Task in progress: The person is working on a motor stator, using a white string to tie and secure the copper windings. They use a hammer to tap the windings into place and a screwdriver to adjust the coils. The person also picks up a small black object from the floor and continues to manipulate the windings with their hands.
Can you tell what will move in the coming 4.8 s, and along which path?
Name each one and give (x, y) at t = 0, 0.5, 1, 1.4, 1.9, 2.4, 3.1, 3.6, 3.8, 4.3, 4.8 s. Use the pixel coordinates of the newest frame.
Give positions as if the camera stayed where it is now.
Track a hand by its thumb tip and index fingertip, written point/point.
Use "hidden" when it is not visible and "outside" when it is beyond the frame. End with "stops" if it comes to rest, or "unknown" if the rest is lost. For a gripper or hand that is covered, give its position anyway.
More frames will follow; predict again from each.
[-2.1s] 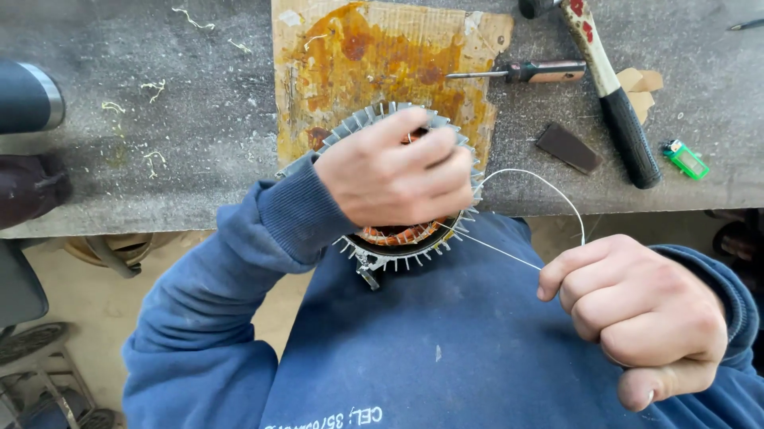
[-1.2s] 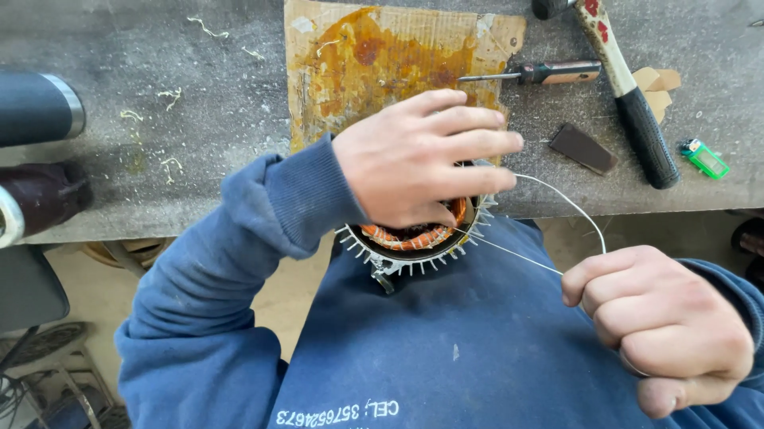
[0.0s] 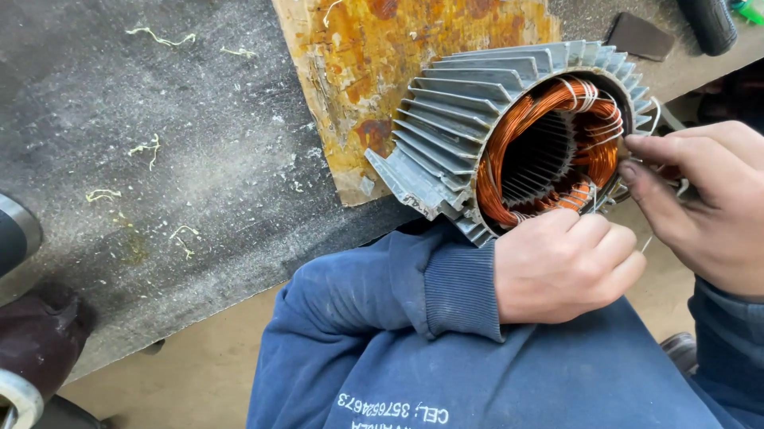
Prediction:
finned motor stator with copper windings: (525, 143) (522, 140) (524, 139) (519, 143) (521, 143) (514, 146) (509, 145) (574, 142) (594, 145) (569, 152) (561, 157)
white string: (655, 119) (641, 210) (639, 203) (617, 190) (600, 204) (592, 208) (634, 189) (706, 198) (746, 172) (741, 148) (686, 125)
left hand: (624, 252)/(602, 270) (624, 256)/(603, 273) (625, 254)/(602, 273) (627, 256)/(603, 275) (631, 258)/(604, 283) (626, 263)/(600, 283) (623, 263)/(594, 279) (699, 207)/(657, 213) (714, 195)/(712, 177) (640, 183)/(626, 179) (645, 198)/(630, 189)
right hand: (628, 160)/(634, 139) (623, 165)/(635, 158) (626, 156)/(640, 135) (631, 156)/(640, 141) (637, 156)/(643, 150) (625, 157)/(632, 152) (619, 151)/(623, 146) (739, 224)/(755, 209) outside outside outside/(763, 149)

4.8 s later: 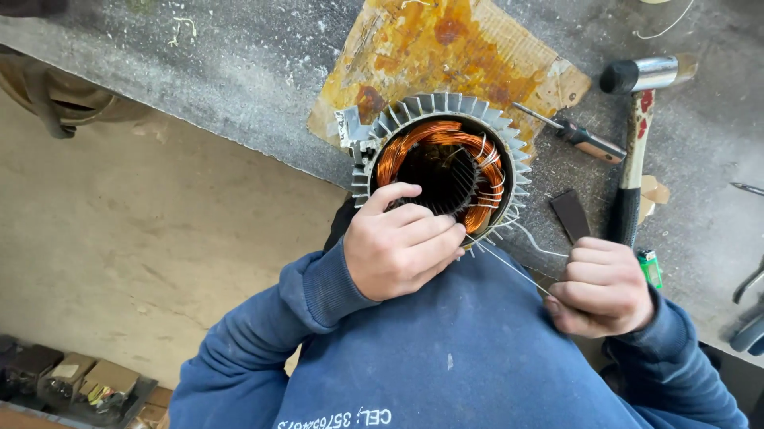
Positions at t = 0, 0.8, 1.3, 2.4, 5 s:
finned motor stator with copper windings: (439, 173) (416, 165) (429, 177) (446, 175) (439, 172)
white string: (529, 242) (470, 248) (501, 244) (491, 240) (674, 155)
left hand: (463, 241)/(461, 232) (451, 261)/(450, 230) (456, 259)/(453, 233) (464, 255)/(464, 232) (478, 230)/(443, 245)
right hand: (550, 298)/(556, 295) (465, 200)/(477, 216) (503, 271)/(501, 229) (498, 273)/(522, 248) (558, 348)/(548, 341)

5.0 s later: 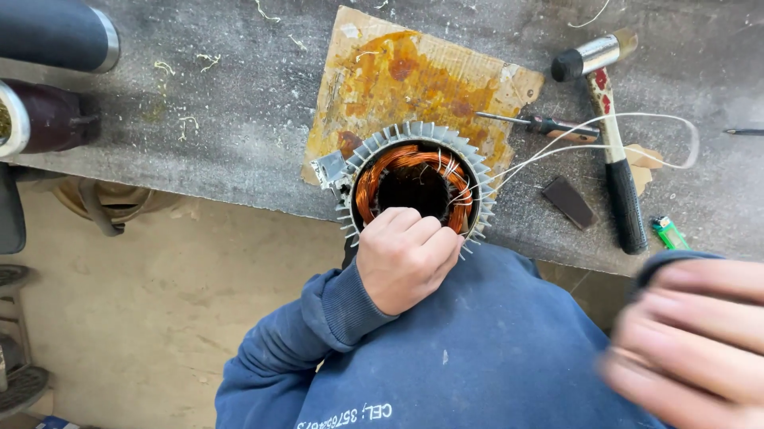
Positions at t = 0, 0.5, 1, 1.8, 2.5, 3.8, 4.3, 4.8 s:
finned motor stator with copper windings: (414, 191) (409, 188) (410, 186) (412, 202) (412, 239) (416, 219) (425, 198) (442, 165)
white string: (597, 129) (575, 124) (461, 246) (444, 248) (458, 315) (466, 296) (488, 281) (497, 243)
stained cardboard sheet: (420, 101) (420, 101) (420, 101) (420, 101) (420, 101) (420, 101) (420, 101) (453, 101)
left hand: (461, 234)/(434, 254) (463, 236)/(430, 256) (463, 238)/(445, 246) (454, 234)/(435, 239) (463, 269)/(449, 263) (503, 233)/(473, 197) (507, 220)/(476, 183) (461, 23)/outside
right hand: (547, 326)/(535, 321) (469, 227)/(496, 218) (433, 204)/(423, 225) (460, 276)/(469, 294) (494, 375)/(501, 365) (475, 369)/(479, 377) (504, 358)/(504, 368) (530, 326)/(523, 341)

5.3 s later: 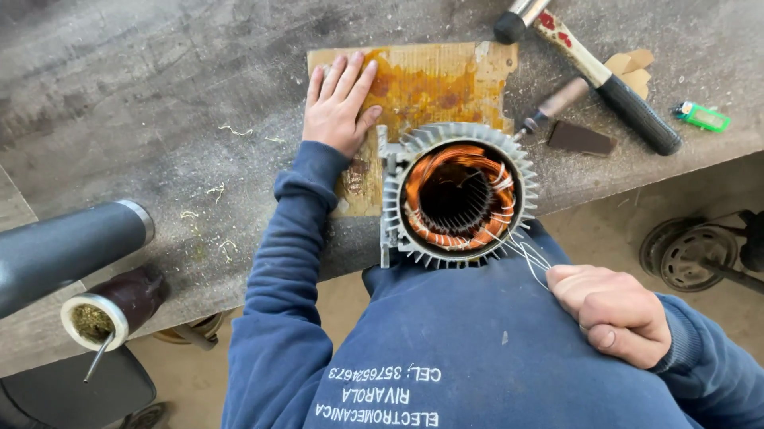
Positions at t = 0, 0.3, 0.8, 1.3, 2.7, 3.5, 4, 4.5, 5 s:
finned motor stator with copper windings: (457, 197) (481, 188) (489, 190) (483, 195) (480, 187) (473, 185) (463, 182) (478, 184) (481, 188)
white string: (528, 255) (545, 257) (560, 250) (572, 249) (570, 258) (618, 231) (595, 211) (609, 148) (580, 172)
stained cardboard sheet: (412, 119) (404, 136) (384, 149) stops
screwdriver with black and orange handle: (543, 112) (577, 145) stops
flat dark wedge piece: (581, 139) (581, 139) (581, 139) (581, 139) (581, 139) (608, 162) (649, 236) (673, 314) (528, 298)
left hand: (380, 107)/(374, 66) (372, 134)/(363, 98) (409, 164)/(390, 121) (562, 197)/(554, 161) (553, 254)/(518, 224) (547, 228)/(514, 247) (559, 225)/(513, 232) (531, 215)/(508, 227) (529, 215)/(502, 219)
right hand: (599, 339)/(601, 341) (612, 336)/(611, 335) (624, 338)/(617, 339) (640, 334)/(633, 337) (672, 339)/(645, 331) (602, 178)/(614, 144) (625, 237)/(611, 234) (708, 324)/(675, 316) (559, 286)/(542, 281)

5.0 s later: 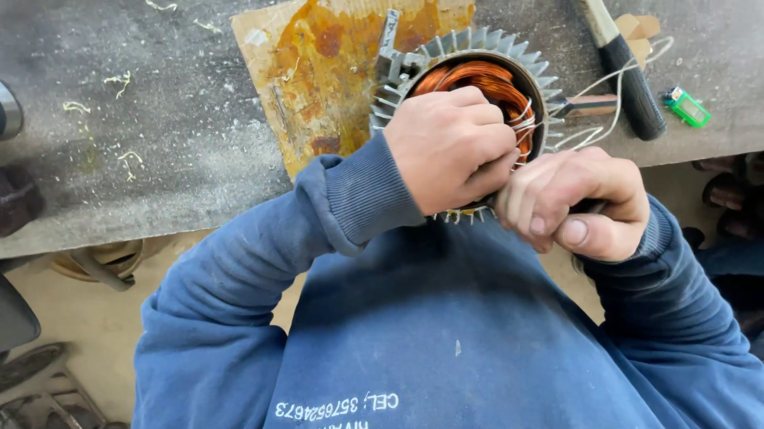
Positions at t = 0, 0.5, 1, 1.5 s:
finned motor stator with copper windings: (468, 119) (456, 111) (474, 97) (511, 87)
white string: (603, 101) (591, 101) (614, 120) (640, 126)
flat dark wedge piece: (579, 207) (543, 168) (517, 140) hidden
left hand: (526, 151)/(489, 156) (516, 148)/(487, 155) (519, 157)/(510, 163) (521, 163)/(501, 175)
right hand: (559, 235)/(533, 230) (491, 264)/(482, 235) (539, 258)/(508, 243) (638, 193)/(554, 219)

